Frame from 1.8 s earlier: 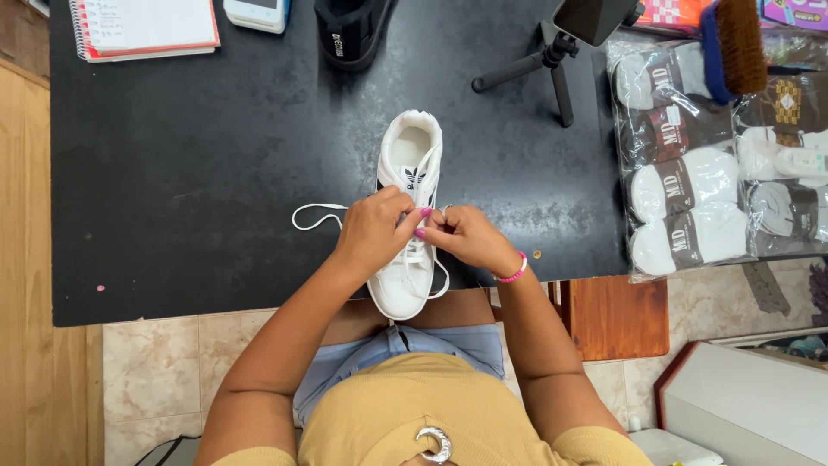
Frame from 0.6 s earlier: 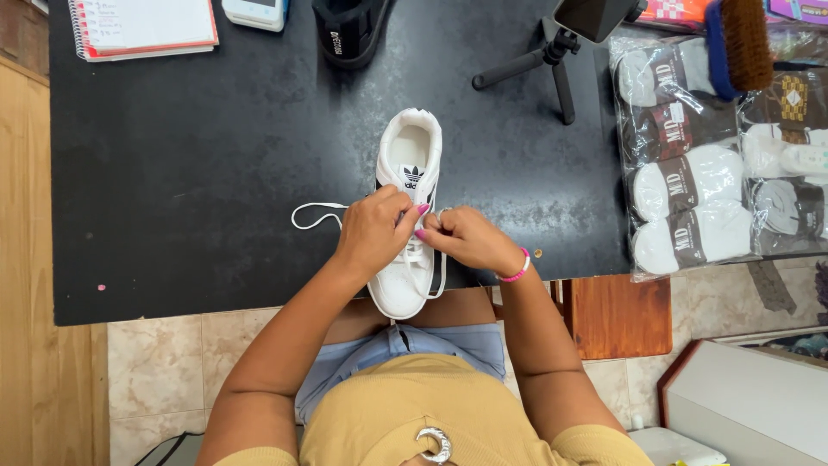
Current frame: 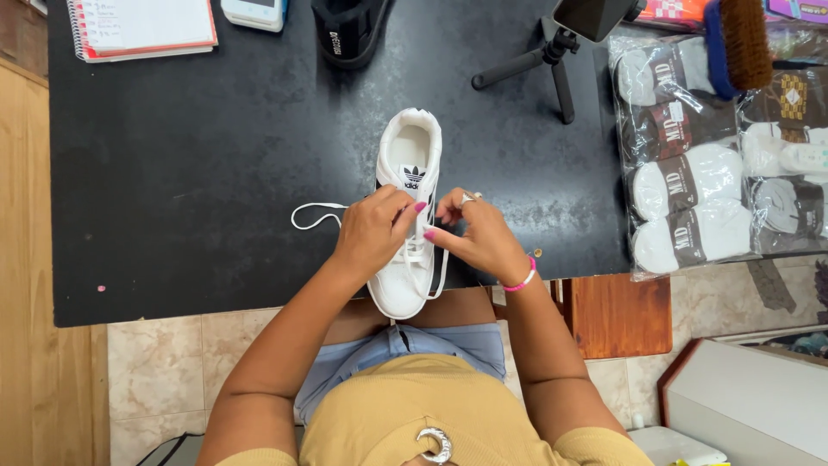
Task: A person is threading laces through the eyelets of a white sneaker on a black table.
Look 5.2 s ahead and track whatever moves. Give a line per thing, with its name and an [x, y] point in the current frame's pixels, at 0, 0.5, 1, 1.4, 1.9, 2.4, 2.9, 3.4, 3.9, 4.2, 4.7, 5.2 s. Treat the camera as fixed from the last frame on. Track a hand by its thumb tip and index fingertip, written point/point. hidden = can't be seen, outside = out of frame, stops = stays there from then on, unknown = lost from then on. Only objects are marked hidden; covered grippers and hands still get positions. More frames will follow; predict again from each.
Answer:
white shoelace: [415, 249] [416, 246] [418, 244] [416, 245] [418, 244] [409, 252] [408, 254] [408, 253] [410, 262] [413, 260] [424, 129] [415, 136]
left hand: [416, 206]/[411, 213] [407, 231]/[407, 232] [411, 223]/[411, 229] [411, 222]/[415, 222] [415, 228]/[415, 226] [391, 263]/[370, 245] [393, 270]/[380, 261] [388, 269]/[376, 264] [405, 283]/[404, 281] [410, 286]/[422, 276] [402, 283]/[409, 285] [390, 233]/[393, 228]
right hand: [427, 235]/[442, 219] [419, 228]/[432, 226] [419, 231]/[425, 214] [426, 221]/[425, 219] [444, 217]/[442, 225] [419, 276]/[433, 252] [423, 274]/[435, 263] [418, 315]/[443, 291] [421, 274]/[428, 277] [403, 252]/[398, 256] [433, 76]/[430, 26] [395, 83]/[416, 71]

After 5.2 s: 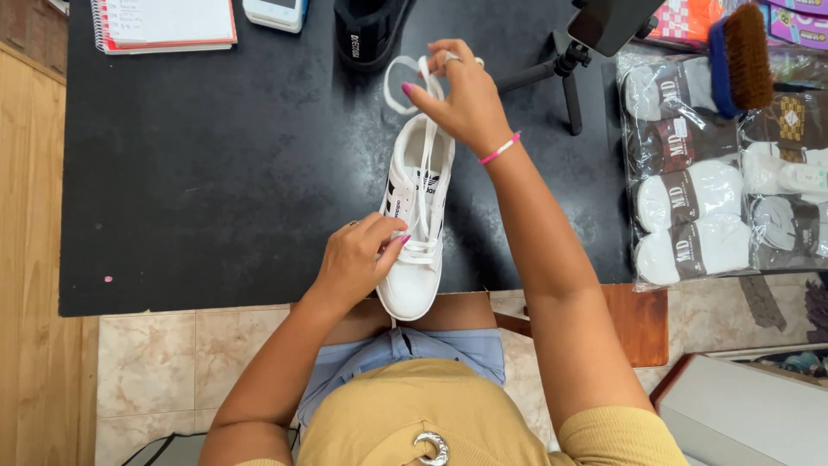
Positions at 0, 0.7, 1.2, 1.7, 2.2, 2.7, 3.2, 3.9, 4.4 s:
white shoelace: [427, 142] [426, 165] [425, 164] [410, 246] [411, 250] [404, 249] stops
left hand: [399, 236]/[402, 231] [408, 241]/[389, 252] [399, 243]/[388, 255] [404, 233]/[384, 251] [401, 259]/[390, 273] [396, 237]/[388, 249] [401, 232]/[381, 249] [395, 251]/[379, 265] [397, 251]/[383, 263]
right hand: [410, 90]/[431, 79] [414, 221]/[406, 219] [423, 220]/[404, 216] [423, 221]/[397, 215] stops

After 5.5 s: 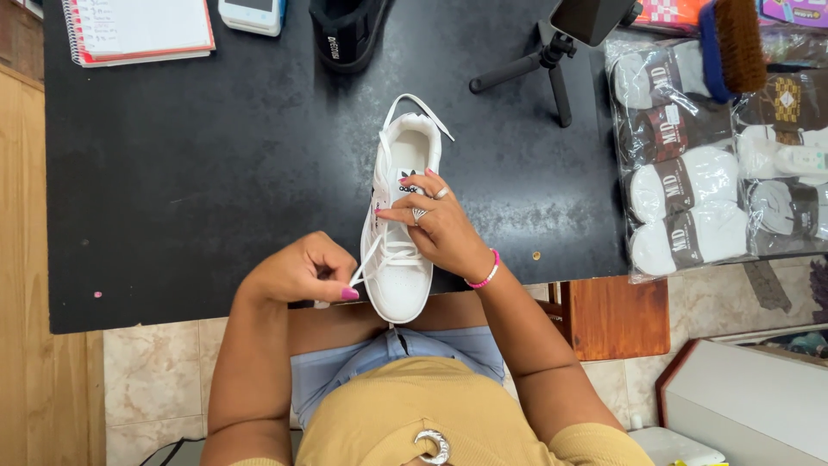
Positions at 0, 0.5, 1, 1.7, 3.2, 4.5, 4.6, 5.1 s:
white shoelace: [383, 250] [386, 250] [386, 247] [382, 244] [394, 247] [398, 254] stops
left hand: [359, 301]/[336, 303] [384, 239]/[373, 249] [367, 241]/[363, 249] [370, 226]/[367, 245] [376, 217]/[381, 213] [416, 220]/[409, 227] stops
right hand: [407, 220]/[381, 215] [406, 219]/[380, 215] [403, 217]/[381, 211] [387, 234]/[389, 232] [453, 219]/[448, 228] [421, 246]/[438, 253] [414, 244]/[431, 252] [413, 270]/[428, 277]

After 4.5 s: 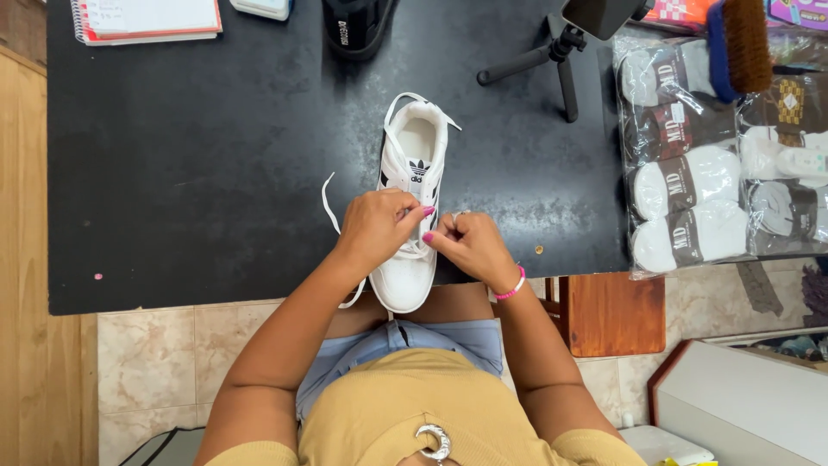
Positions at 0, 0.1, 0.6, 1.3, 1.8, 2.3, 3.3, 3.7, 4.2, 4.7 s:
white shoelace: [406, 245] [408, 243] [412, 247] [413, 246] [415, 248] [423, 252] [426, 252] [417, 251] [421, 247] [425, 244]
right hand: [428, 237]/[445, 245] [421, 235]/[438, 243] [420, 260]/[435, 268] [425, 243]/[440, 249] [414, 242]/[440, 242] [437, 291]/[464, 295] [455, 282]/[495, 285] [419, 249]/[440, 233] [431, 235]/[449, 246] [460, 231]/[470, 206]

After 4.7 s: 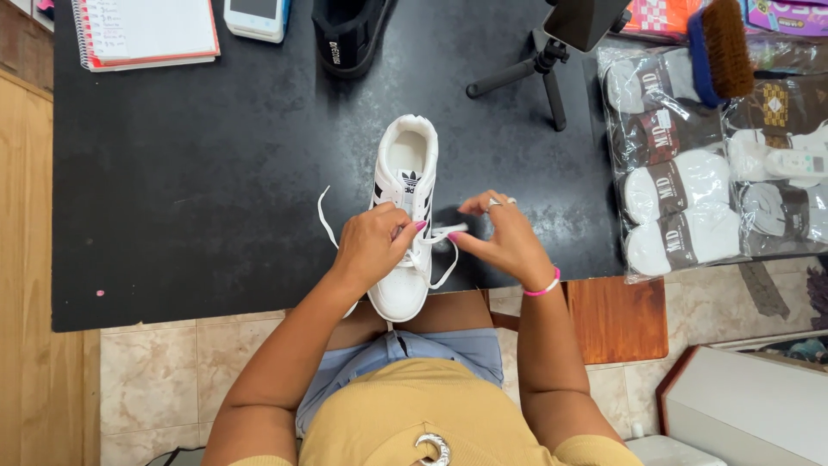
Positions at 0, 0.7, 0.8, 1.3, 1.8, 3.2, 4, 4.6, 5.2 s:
white shoelace: [417, 252] [411, 258] [412, 257] [413, 256] [415, 256] [417, 254] [416, 253] [405, 259] [391, 231]
left hand: [418, 224]/[407, 235] [416, 224]/[403, 238] [414, 223]/[402, 238] [416, 224]/[404, 239] [416, 222]/[405, 238] [411, 238]/[407, 244] [410, 243]/[415, 232] [382, 295]/[373, 283] [343, 231]/[348, 227]
right hand: [452, 240]/[461, 216] [414, 244]/[437, 254] [419, 246]/[444, 255] [417, 252]/[426, 232] [418, 244]/[423, 235] [423, 240]/[426, 231] [457, 233]/[450, 238] [417, 290]/[430, 285] [416, 266]/[416, 269]

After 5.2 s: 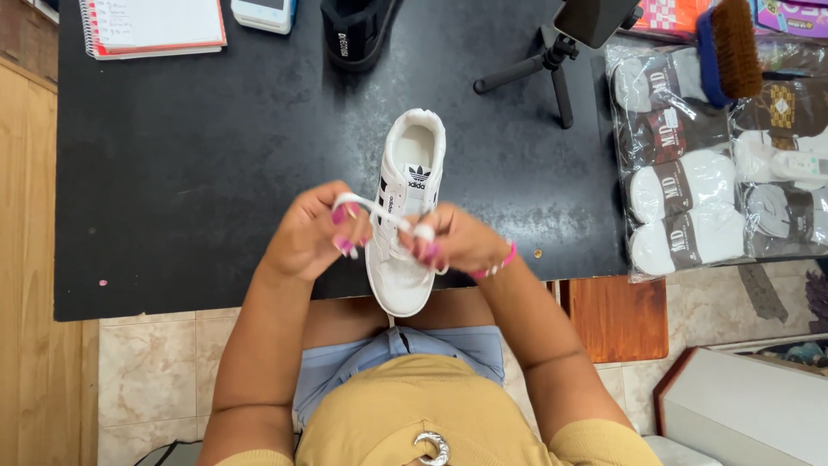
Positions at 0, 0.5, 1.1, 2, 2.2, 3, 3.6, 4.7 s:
white sneaker with black stripes: [408, 212] [408, 212] [406, 210] [408, 187] stops
white shoelace: [395, 223] [419, 133] [416, 156] [414, 155] [416, 160] [399, 207] [398, 220] [392, 223]
left hand: [347, 221]/[351, 217] [344, 198]/[343, 198] [395, 239]/[386, 248] [398, 216]/[382, 232] [394, 223]/[389, 232] [394, 281]/[382, 283] [395, 225]/[389, 233] [372, 244]/[354, 222]
right hand: [419, 258]/[419, 261] [406, 68]/[440, 88] [394, 288]/[401, 219] [381, 262]/[397, 197] stops

